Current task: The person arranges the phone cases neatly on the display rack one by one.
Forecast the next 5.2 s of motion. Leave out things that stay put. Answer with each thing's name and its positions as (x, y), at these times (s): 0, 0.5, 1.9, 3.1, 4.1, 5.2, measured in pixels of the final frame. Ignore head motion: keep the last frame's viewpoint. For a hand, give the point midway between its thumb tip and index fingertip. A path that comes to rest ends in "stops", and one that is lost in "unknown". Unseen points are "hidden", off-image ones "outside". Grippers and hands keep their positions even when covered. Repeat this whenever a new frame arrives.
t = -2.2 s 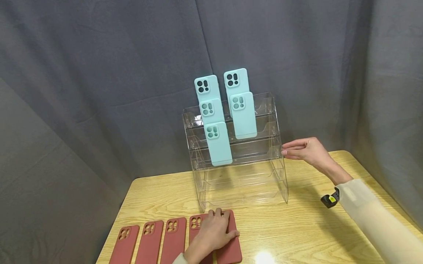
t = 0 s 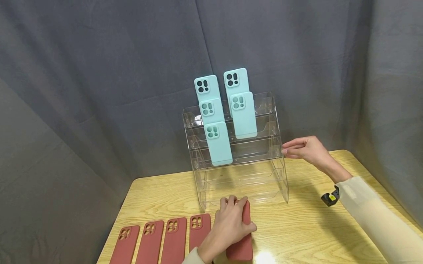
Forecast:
red phone case: (239, 230) (246, 193) (247, 132) (248, 139) stops
left hand: (249, 205) (253, 170) (252, 117) (255, 128) (217, 182) (213, 217)

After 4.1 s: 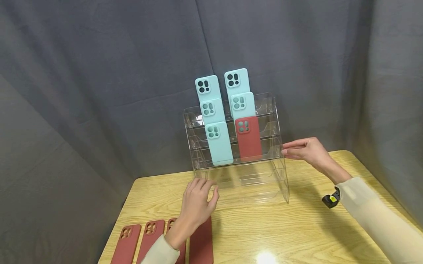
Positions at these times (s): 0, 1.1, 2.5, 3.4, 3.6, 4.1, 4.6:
red phone case: (201, 241) (201, 241) (205, 240) (228, 202) (233, 186) (242, 161) (251, 156)
left hand: (218, 182) (214, 217) (218, 219) (238, 181) (243, 167) (251, 145) (260, 141)

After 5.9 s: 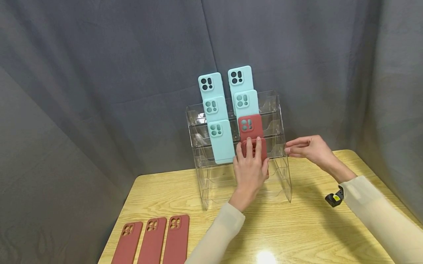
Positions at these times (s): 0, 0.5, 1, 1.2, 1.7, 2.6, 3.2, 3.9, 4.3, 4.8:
red phone case: (177, 241) (177, 241) (177, 241) (177, 241) (177, 241) (177, 241) (178, 240) (189, 217) (202, 193) (219, 174)
left hand: (261, 146) (238, 153) (211, 174) (203, 187) (191, 207) (192, 216) (191, 216) (199, 192) (208, 172) (225, 156)

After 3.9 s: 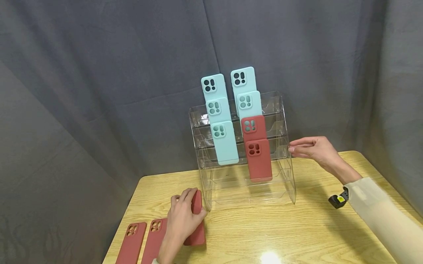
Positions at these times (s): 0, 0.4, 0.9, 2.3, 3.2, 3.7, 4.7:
red phone case: (192, 219) (205, 195) (221, 175) (227, 165) stops
left hand: (202, 193) (211, 173) (228, 157) (235, 149) (212, 160) (189, 186) (171, 217)

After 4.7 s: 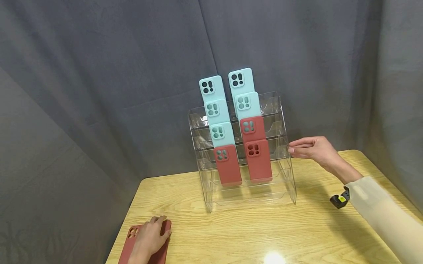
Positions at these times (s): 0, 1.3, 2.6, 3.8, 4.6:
red phone case: (157, 245) (168, 228) (223, 186) (255, 179) (262, 183)
left hand: (173, 218) (181, 202) (227, 165) (260, 160) (268, 165)

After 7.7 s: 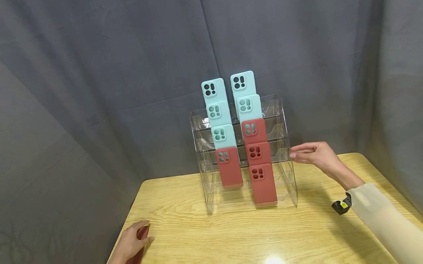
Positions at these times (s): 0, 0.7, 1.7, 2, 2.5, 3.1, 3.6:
red phone case: (133, 249) (133, 249) (138, 244) (149, 234) (167, 207) (207, 191) (222, 185)
left hand: (156, 224) (153, 225) (155, 218) (164, 206) (177, 182) (210, 169) (227, 165)

